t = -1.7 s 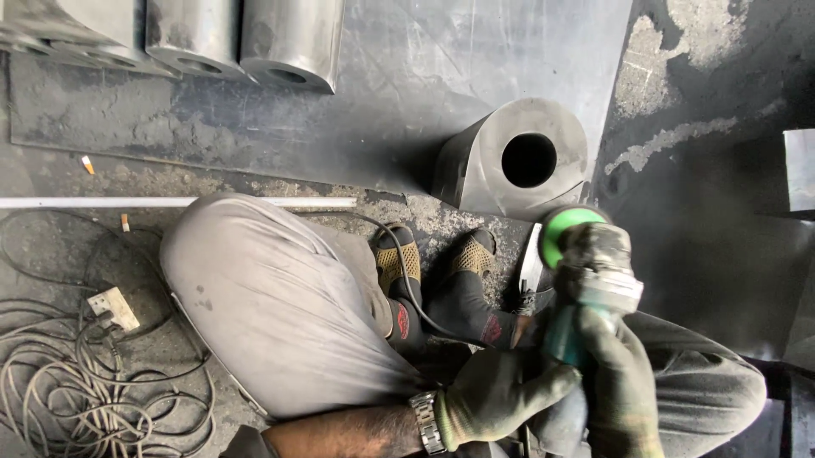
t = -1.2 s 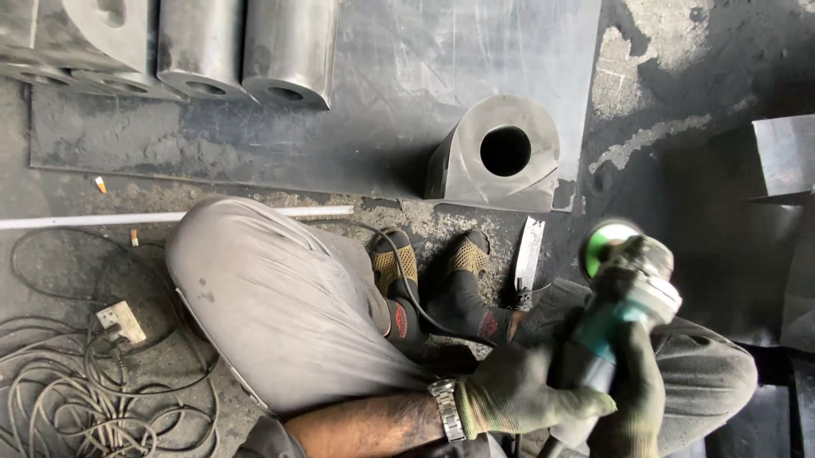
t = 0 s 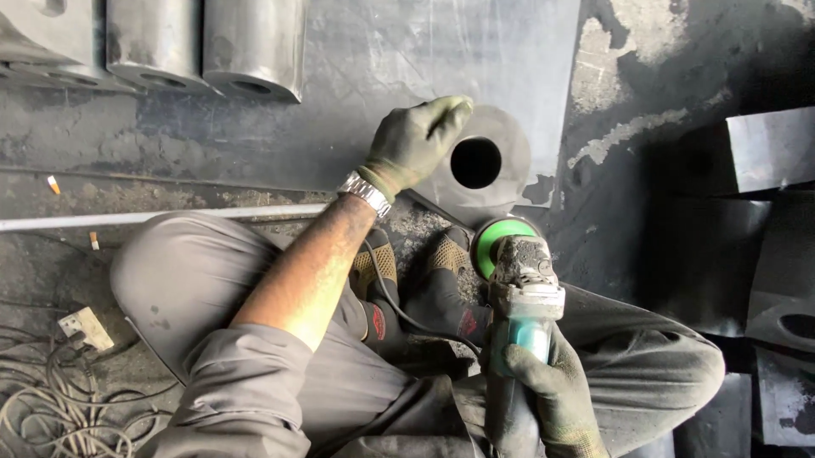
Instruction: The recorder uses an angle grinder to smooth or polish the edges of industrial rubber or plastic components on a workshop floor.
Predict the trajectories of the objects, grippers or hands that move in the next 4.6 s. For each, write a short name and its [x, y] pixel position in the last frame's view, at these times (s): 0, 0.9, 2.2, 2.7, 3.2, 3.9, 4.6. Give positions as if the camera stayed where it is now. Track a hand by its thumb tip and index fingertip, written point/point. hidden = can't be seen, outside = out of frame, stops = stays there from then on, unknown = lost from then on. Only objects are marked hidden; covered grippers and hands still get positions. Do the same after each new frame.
teal angle grinder with green disc: [522, 324] [500, 275] [544, 276] [535, 289] [523, 323] [530, 314] [536, 297]
left hand: [465, 111]/[466, 102] [459, 101]/[465, 102] [457, 94]/[463, 100] [456, 96]/[464, 99] [465, 100]/[463, 100] stops
right hand: [513, 351]/[510, 313] [492, 305]/[491, 275] [538, 302]/[536, 274] [531, 319]/[525, 278] [516, 351]/[516, 314] [519, 340]/[515, 308] [521, 331]/[517, 301]

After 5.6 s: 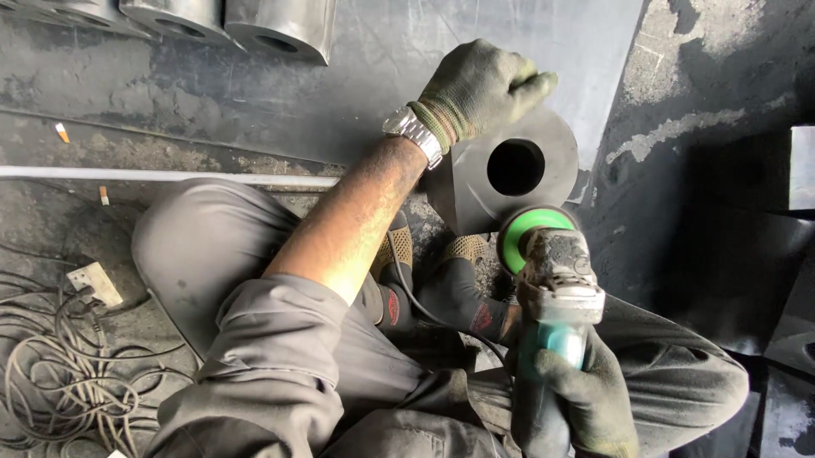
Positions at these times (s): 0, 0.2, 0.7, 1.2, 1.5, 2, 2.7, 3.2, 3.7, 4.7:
teal angle grinder with green disc: [556, 327] [523, 317] [526, 323] [517, 323] [555, 328] [551, 321] [522, 293] [525, 288] [547, 298] [563, 295]
left hand: [551, 80]/[516, 98] [551, 71]/[517, 88] [552, 57]/[516, 83] [547, 52]/[521, 72] [547, 49]/[516, 74] [545, 47]/[513, 81] [538, 37]/[510, 75] [533, 28]/[516, 69] stops
right hand: [540, 361]/[540, 320] [511, 349]/[509, 312] [519, 359]/[523, 311] [513, 363]/[517, 316] [536, 367]/[543, 324] [538, 356]/[541, 316] [509, 331]/[509, 287] [509, 323]/[512, 281] [528, 339]/[529, 295] [557, 334]/[553, 293]

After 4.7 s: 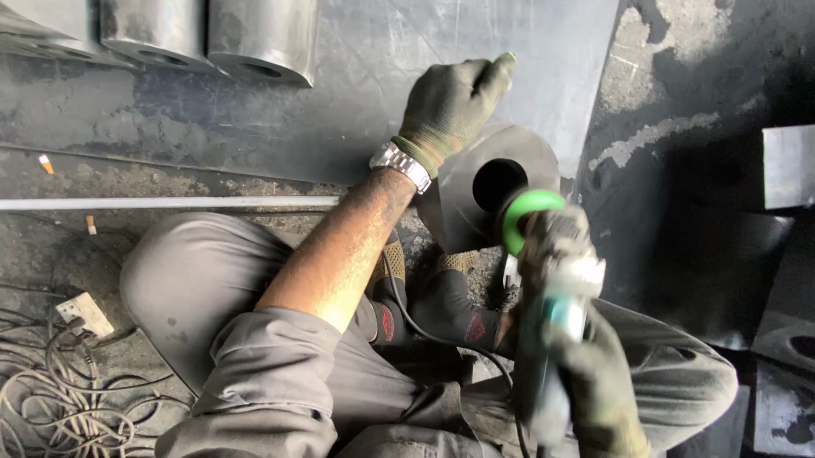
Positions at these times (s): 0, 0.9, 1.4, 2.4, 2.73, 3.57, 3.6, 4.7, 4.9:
teal angle grinder with green disc: [554, 309] [512, 347] [506, 344] [533, 333] [533, 317] [544, 306] [546, 307] [523, 319] [559, 321]
right hand: [549, 348]/[544, 307] [509, 383]/[508, 341] [499, 382]/[499, 337] [519, 367]/[519, 328] [520, 360]/[520, 311] [528, 340]/[531, 299] [533, 339]/[535, 300] [520, 360]/[521, 314] [544, 361]/[542, 316]

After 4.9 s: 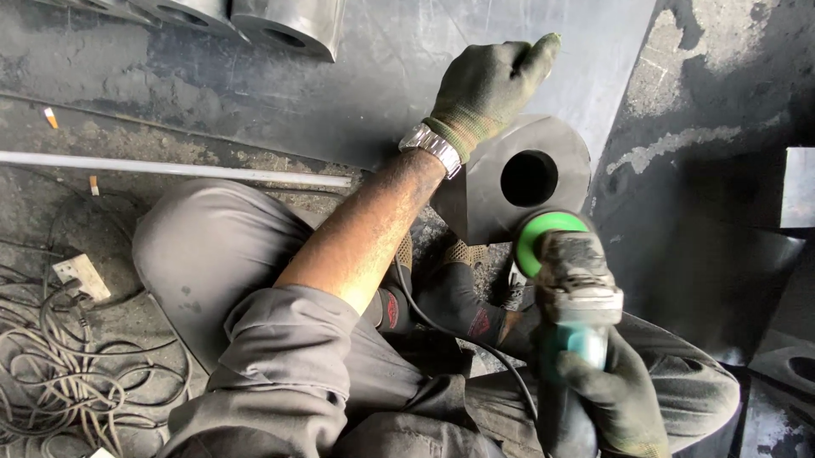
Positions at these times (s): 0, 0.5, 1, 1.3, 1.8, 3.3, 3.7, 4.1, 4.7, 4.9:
teal angle grinder with green disc: [576, 327] [585, 333] [578, 330] [565, 326] [575, 312] [572, 344] [488, 332] [492, 324] [515, 329] [564, 322]
left hand: [555, 47]/[535, 85] [555, 46]/[535, 85] [556, 46]/[535, 84] [556, 44]/[536, 83] [557, 42]/[542, 78] [552, 34]/[540, 77] [547, 32]/[542, 70] [543, 23]/[537, 63] [547, 29]/[538, 69] [545, 30]/[535, 67]
right hand: [558, 366]/[557, 320] [568, 367]/[568, 323] [564, 367]/[562, 326] [550, 365]/[550, 317] [564, 359]/[561, 305] [555, 380]/[548, 338] [472, 356]/[467, 315] [483, 347]/[476, 307] [497, 356]/[490, 324] [553, 339]/[543, 323]

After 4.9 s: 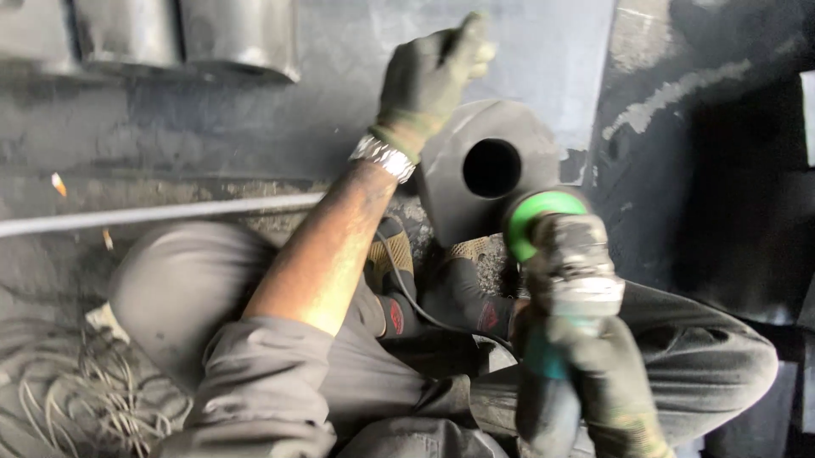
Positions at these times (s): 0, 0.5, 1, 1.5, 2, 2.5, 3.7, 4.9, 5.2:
teal angle grinder with green disc: [564, 318] [530, 315] [549, 324] [557, 319] [574, 313] [582, 298] [553, 319] [673, 392] [632, 373]
left hand: [480, 16]/[487, 54] [486, 23]/[484, 69] [485, 25]/[488, 65] [485, 22]/[487, 68] [488, 22]/[488, 67] [489, 23]/[488, 69] [489, 20]/[489, 65] [522, 260]/[507, 202] [491, 173]/[423, 112]
right hand: [553, 338]/[543, 321] [525, 333]/[521, 303] [575, 342]/[568, 314] [555, 344]/[546, 316] [566, 332]/[559, 303] [575, 311]/[568, 287] [559, 336]/[550, 309] [681, 392]/[651, 355] [651, 382]/[623, 353]

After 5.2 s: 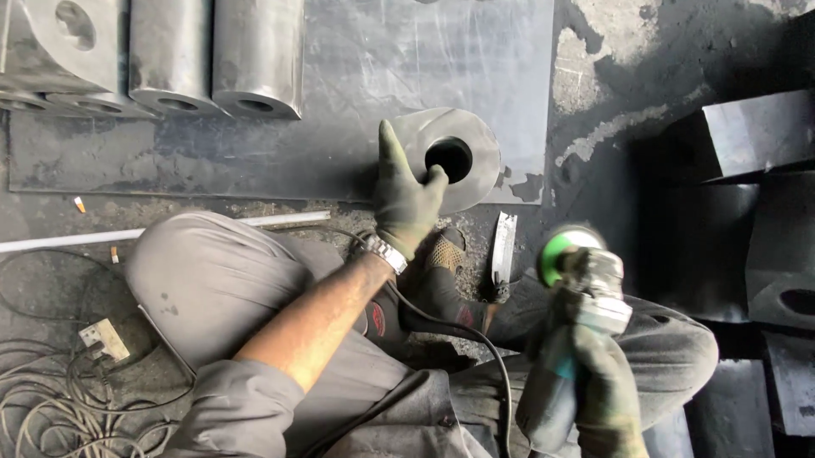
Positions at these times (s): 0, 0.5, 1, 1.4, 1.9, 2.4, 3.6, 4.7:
teal angle grinder with green disc: [576, 335] [491, 312] [506, 306] [463, 282] [522, 304] [518, 305] [473, 268] [510, 301]
left hand: [440, 168]/[380, 118] [450, 155]/[468, 98] [456, 122]/[462, 107] [451, 117]/[455, 108] [451, 117]/[455, 109] [452, 118]/[453, 110] [431, 90]/[445, 112] [432, 91]/[441, 116]
right hand: [589, 339]/[569, 321] [484, 319]/[477, 309] [502, 315]/[495, 304] [463, 295]/[459, 284] [525, 309]/[519, 295] [521, 317]/[515, 300] [478, 275]/[472, 264] [522, 304]/[517, 284]

